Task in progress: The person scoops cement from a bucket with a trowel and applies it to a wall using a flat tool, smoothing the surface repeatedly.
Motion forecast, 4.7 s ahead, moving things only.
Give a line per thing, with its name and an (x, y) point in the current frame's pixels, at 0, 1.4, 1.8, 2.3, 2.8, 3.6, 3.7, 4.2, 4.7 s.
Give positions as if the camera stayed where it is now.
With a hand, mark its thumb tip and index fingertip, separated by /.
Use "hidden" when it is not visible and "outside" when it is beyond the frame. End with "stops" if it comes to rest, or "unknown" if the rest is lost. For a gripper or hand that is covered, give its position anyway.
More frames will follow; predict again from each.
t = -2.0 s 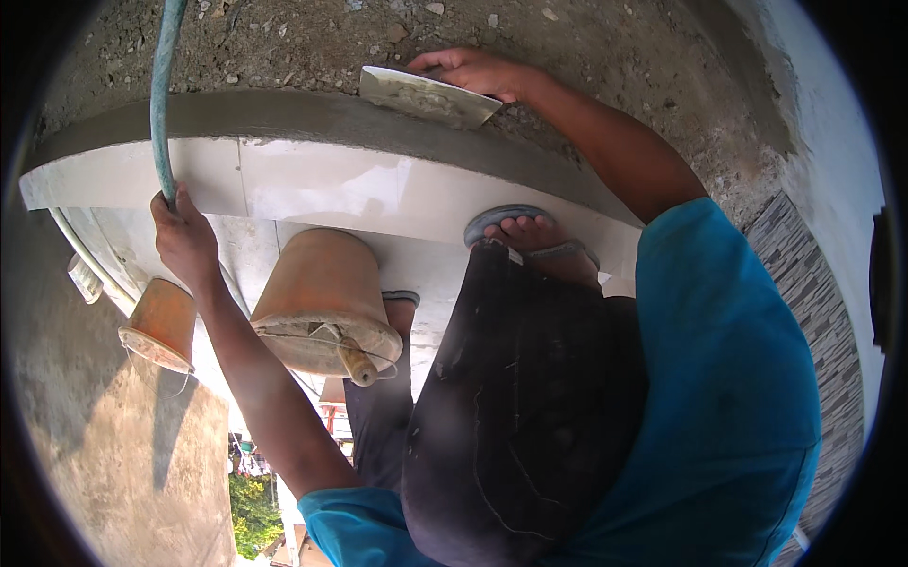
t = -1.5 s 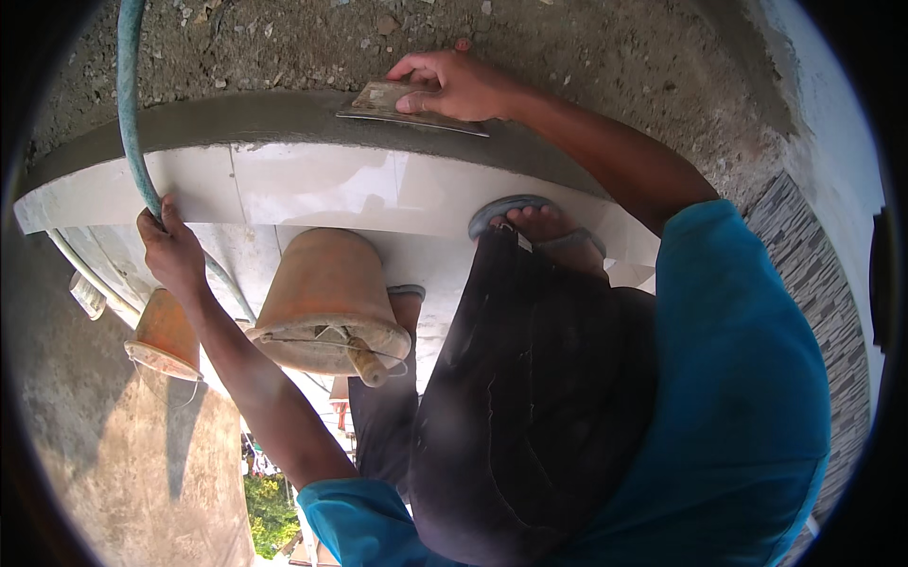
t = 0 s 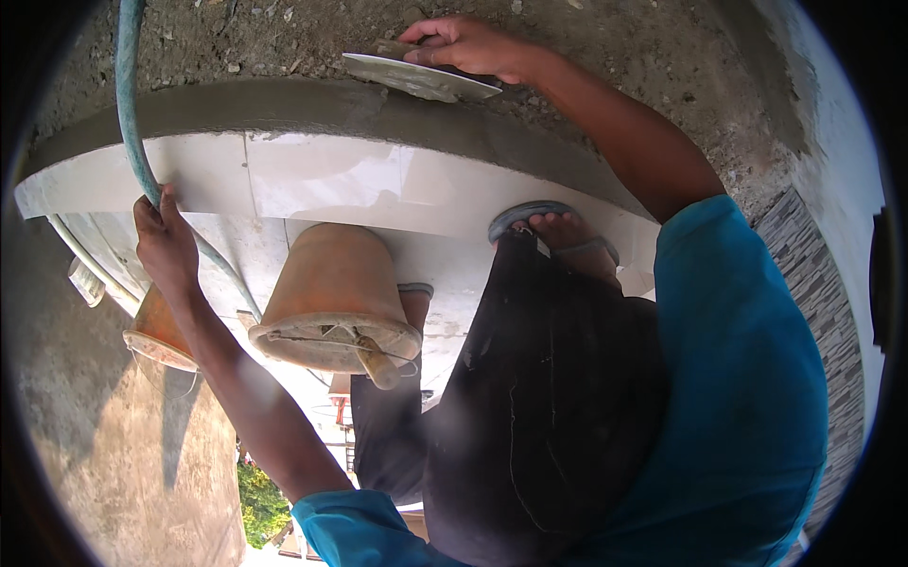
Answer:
flat metal plastering trowel with wooden handle: (421, 74) (422, 136) (388, 79) (346, 140) (397, 86) (347, 83) (338, 94) (383, 71) (367, 130)
blue-green hose: (140, 163) (144, 169) (146, 171) (150, 170) stops
right hand: (403, 62)/(399, 48) (421, 136)/(403, 112) (372, 75)/(373, 56) (333, 147)/(331, 109) (383, 82)/(385, 62) (329, 84)/(337, 62) (322, 94)/(329, 69) (363, 70)/(373, 49) (355, 125)/(355, 95)

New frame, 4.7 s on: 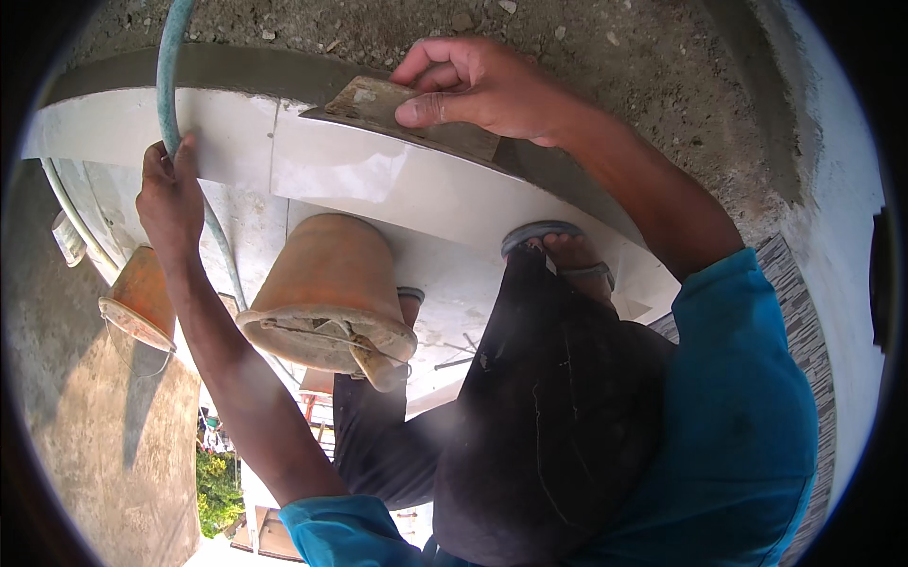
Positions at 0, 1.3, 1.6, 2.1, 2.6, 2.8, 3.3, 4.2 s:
flat metal plastering trowel with wooden handle: (409, 123) (386, 64) (348, 86) (344, 69) (275, 35) (247, 55) (277, 63) (446, 112)
right hand: (402, 116)/(398, 87) (374, 56)/(380, 46) (327, 86)/(339, 61) (330, 60)/(340, 42) (281, 30)/(252, 15) (256, 42)/(224, 36) (290, 50)/(256, 44) (466, 106)/(423, 91)

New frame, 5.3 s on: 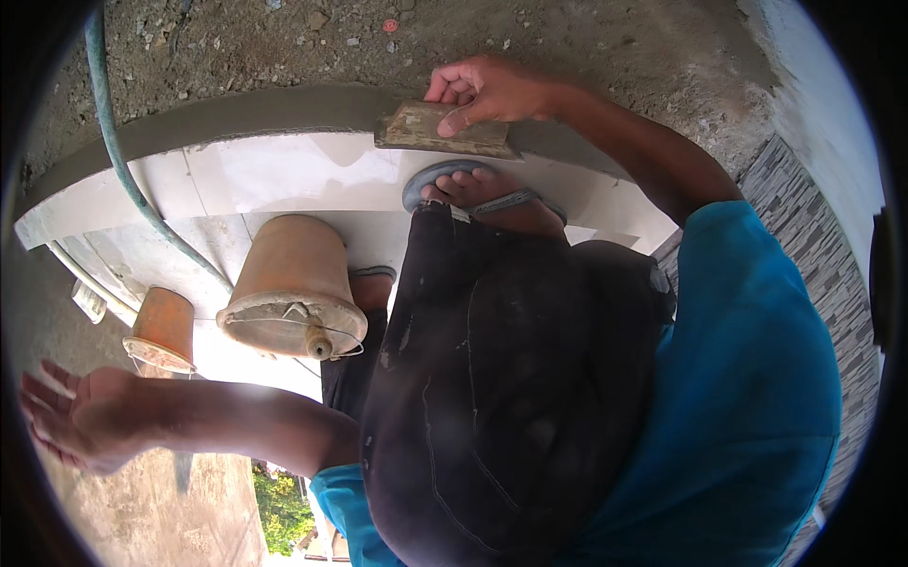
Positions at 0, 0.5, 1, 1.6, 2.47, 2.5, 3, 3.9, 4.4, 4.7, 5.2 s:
flat metal plastering trowel with wooden handle: (445, 130) (445, 89) (429, 106) (384, 120) (341, 115) (335, 119) (339, 76) (294, 95) (280, 78) (256, 111) (258, 75)
right hand: (446, 135)/(433, 112) (436, 89)/(431, 75) (423, 103)/(414, 85) (376, 121)/(374, 103) (325, 115)/(326, 97) (323, 119)/(324, 100) (323, 72)/(327, 58) (279, 96)/(283, 79) (261, 76)/(273, 61) (235, 113)/(245, 93) (243, 69)/(252, 59)

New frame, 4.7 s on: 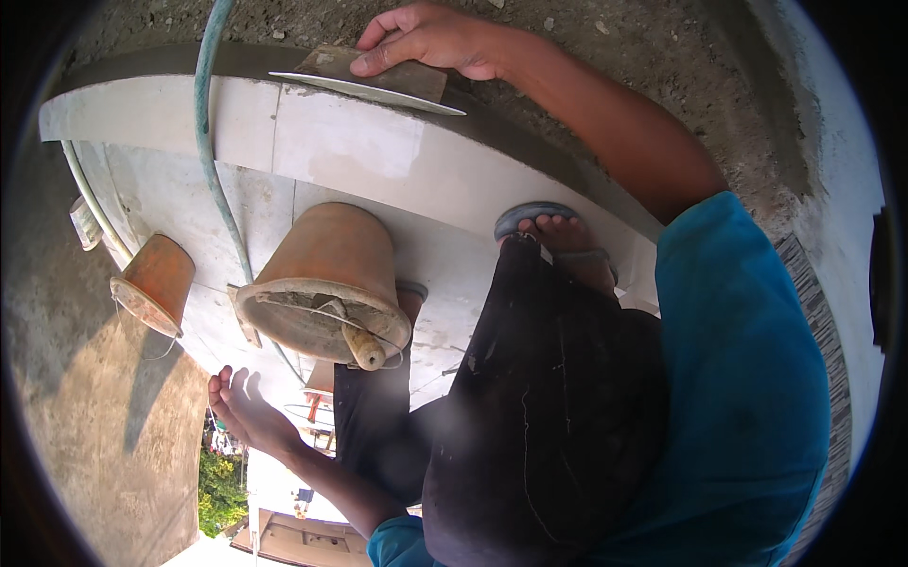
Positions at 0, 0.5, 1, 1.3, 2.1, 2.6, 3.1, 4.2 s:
flat metal plastering trowel with wooden handle: (369, 81) (368, 47) (353, 72) (469, 78) (462, 121) (561, 143) (569, 148) (522, 148)
left hand: (223, 392)/(215, 376) (223, 396)/(217, 381) (212, 393)/(206, 376) (209, 387)/(199, 369) (200, 382)/(192, 364) (193, 384)/(186, 357) (197, 385)/(189, 358) (209, 386)/(201, 363)
right hand: (354, 72)/(357, 58) (358, 34)/(363, 28) (351, 47)/(350, 44) (455, 69)/(454, 60) (460, 104)/(444, 92) (555, 139)/(544, 124) (568, 147)/(555, 131) (523, 146)/(515, 130)

